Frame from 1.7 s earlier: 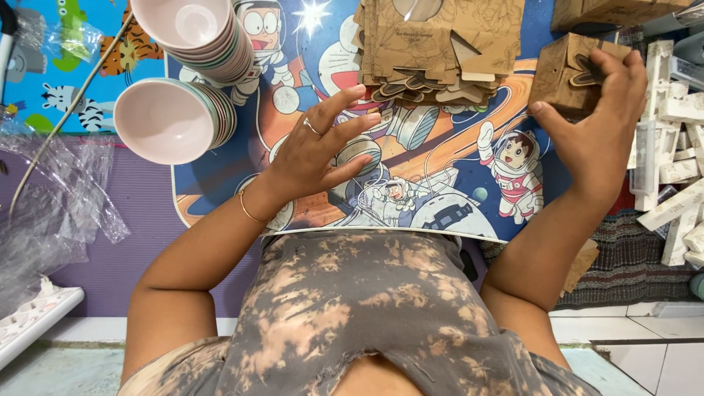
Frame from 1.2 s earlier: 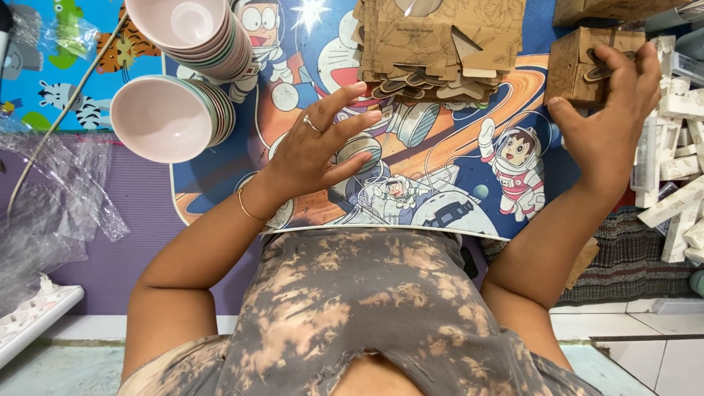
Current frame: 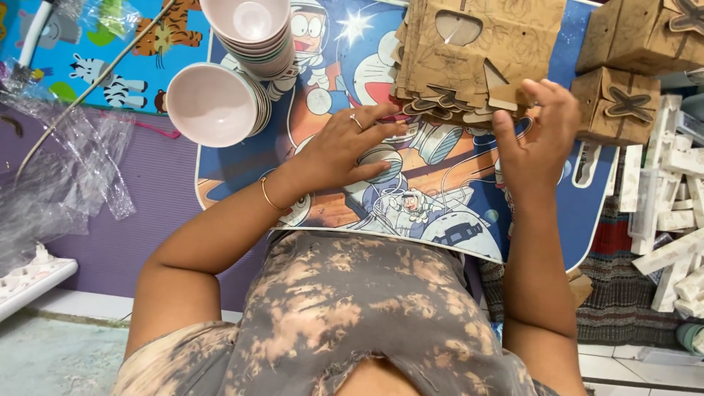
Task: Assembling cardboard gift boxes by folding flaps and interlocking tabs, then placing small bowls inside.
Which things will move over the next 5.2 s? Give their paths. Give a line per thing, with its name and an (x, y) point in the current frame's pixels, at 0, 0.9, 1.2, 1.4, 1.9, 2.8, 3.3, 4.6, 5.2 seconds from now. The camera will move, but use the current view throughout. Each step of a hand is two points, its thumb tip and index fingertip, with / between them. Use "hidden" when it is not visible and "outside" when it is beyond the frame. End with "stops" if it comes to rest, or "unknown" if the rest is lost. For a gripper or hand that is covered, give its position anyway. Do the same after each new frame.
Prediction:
foldable brown cardboard box blank with window: (482, 46) (476, 40) (477, 41) (476, 41) (471, 53) (455, 159) (463, 152) (452, 155) (453, 154)
left hand: (386, 165)/(402, 130) (384, 165)/(402, 131) (384, 165)/(401, 132) (383, 165)/(399, 134) (383, 164)/(397, 138) (380, 149)/(381, 106) (389, 149)/(397, 113) (380, 157)/(403, 132) (386, 160)/(404, 131)
right hand: (500, 110)/(525, 86) (482, 118)/(528, 73) (469, 120)/(493, 78) (487, 117)/(490, 92) (485, 122)/(506, 127) (562, 137)/(565, 139) (566, 132)/(556, 128) (541, 125)/(540, 120) (515, 133)/(517, 121)

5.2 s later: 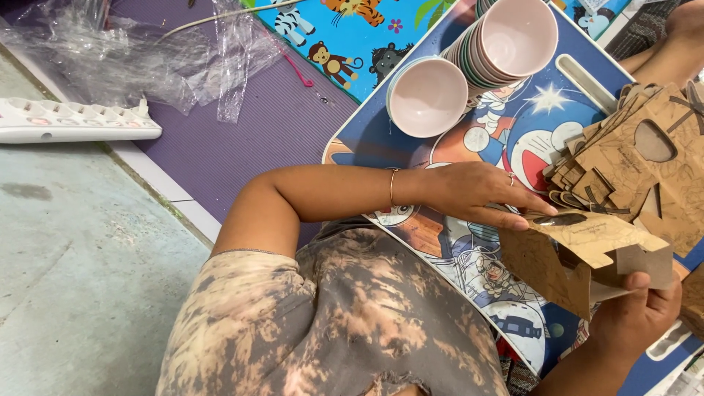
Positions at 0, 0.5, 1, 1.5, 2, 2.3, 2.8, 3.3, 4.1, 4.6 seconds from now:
foldable brown cardboard box blank with window: (583, 260) (571, 263) (545, 263) (536, 271) (526, 287) (533, 276) (540, 265) (540, 274) (539, 257) (526, 256)
left hand: (522, 228)/(555, 214) (516, 250)/(560, 228) (499, 282)/(586, 219) (489, 291)/(566, 231) (491, 302)/(576, 251) (487, 300)/(575, 249) (490, 286)/(577, 230) (492, 298)/(582, 239) (488, 279)/(573, 209) (476, 272)/(547, 217)
right hand: (640, 275)/(640, 264) (622, 280)/(609, 262) (592, 276)/(569, 278) (661, 301)/(579, 244) (574, 260)/(564, 230) (565, 250)/(572, 234) (576, 242)/(580, 233) (568, 244)/(571, 235) (574, 252)/(583, 233) (573, 258)/(572, 240)

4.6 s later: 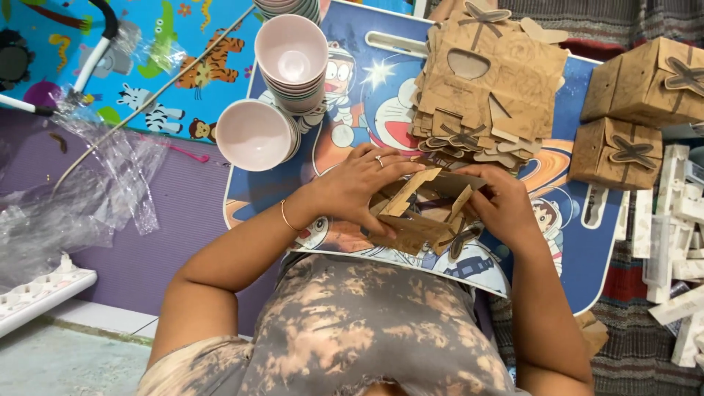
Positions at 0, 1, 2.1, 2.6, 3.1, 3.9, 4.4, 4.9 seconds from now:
left hand: (392, 247)/(419, 169) (392, 237)/(417, 168) (393, 236)/(415, 167) (393, 235)/(415, 167) (392, 235)/(417, 166) (396, 234)/(417, 166) (404, 244)/(424, 155) (411, 240)/(429, 156)
right hand: (467, 188)/(456, 174) (471, 189)/(455, 174) (473, 188)/(454, 173) (471, 188)/(454, 171) (471, 187)/(453, 172) (486, 169)/(480, 158) (452, 200)/(462, 171) (450, 214)/(464, 180)

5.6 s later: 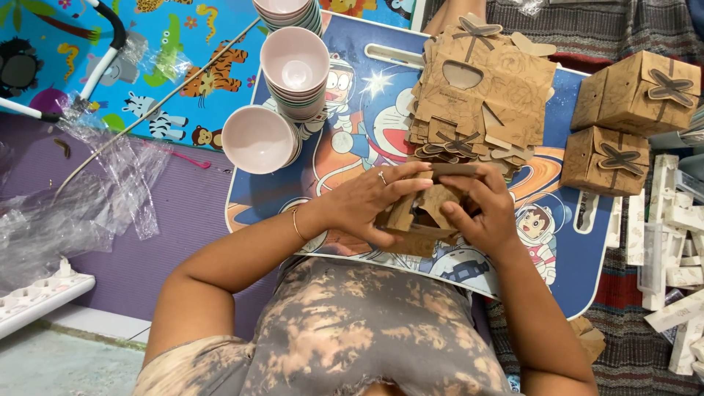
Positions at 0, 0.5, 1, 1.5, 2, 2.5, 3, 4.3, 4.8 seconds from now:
left hand: (402, 248)/(430, 183) (409, 238)/(431, 180) (409, 239)/(426, 183) (408, 235)/(426, 174) (406, 238)/(420, 178) (407, 232)/(409, 169) (409, 237)/(431, 165) (414, 226)/(429, 166) (414, 232)/(433, 196)
right hand: (445, 201)/(446, 177) (442, 201)/(441, 181) (470, 204)/(459, 193) (478, 220)/(459, 188) (472, 205)/(463, 190) (466, 210)/(465, 190) (463, 203)/(458, 171) (430, 235)/(434, 219) (430, 222)/(433, 216)

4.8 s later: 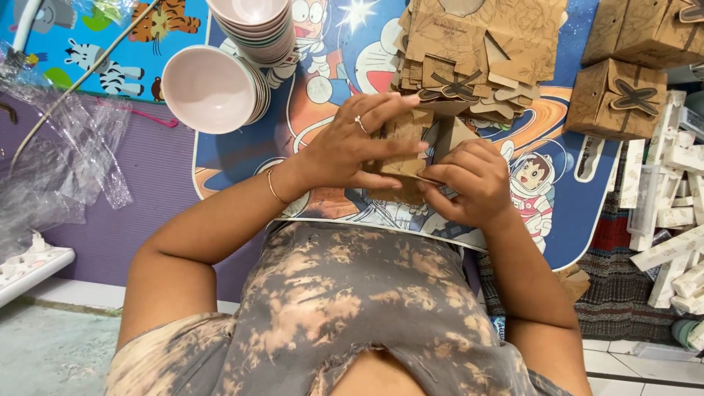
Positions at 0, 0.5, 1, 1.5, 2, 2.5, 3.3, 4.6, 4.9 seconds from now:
foldable brown cardboard box blank with window: (421, 152) (423, 151) (424, 151) (424, 155) (424, 152) (425, 157) (427, 162) (421, 167) (421, 168)
left hand: (404, 193)/(424, 150) (404, 191)/(425, 141) (401, 187)/(417, 118) (397, 192)/(417, 123) (398, 192)/(396, 140) (393, 153)/(404, 157) (399, 189)/(401, 179) (398, 204)/(420, 133) (399, 203)/(423, 140)
right hand: (422, 180)/(425, 174) (423, 182)/(427, 171) (435, 180)/(435, 166) (473, 177)/(444, 150) (466, 147)/(440, 128) (454, 145)/(441, 128) (451, 143)/(447, 133) (414, 180)/(418, 163) (420, 179)/(421, 158)

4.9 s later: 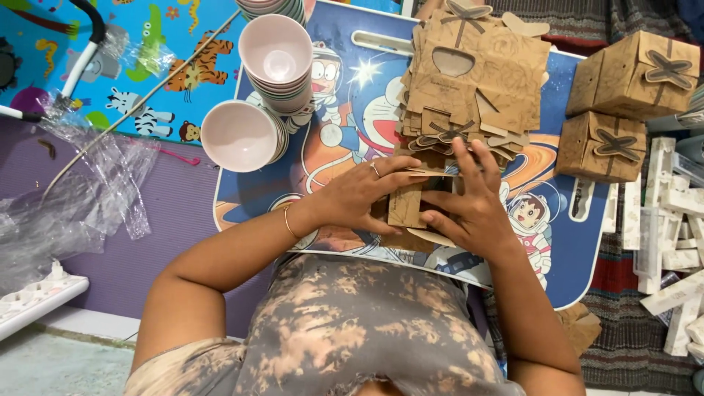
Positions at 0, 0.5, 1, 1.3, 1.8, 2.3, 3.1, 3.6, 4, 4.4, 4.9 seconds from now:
right hand: (422, 214)/(422, 195) (433, 204)/(428, 185) (432, 205)/(426, 183) (440, 199)/(437, 184) (461, 187)/(467, 174) (444, 193)/(435, 187) (465, 182)/(455, 176) (467, 177)/(457, 171) (466, 174)/(458, 167) (472, 172)/(461, 165) (471, 172)/(461, 165)

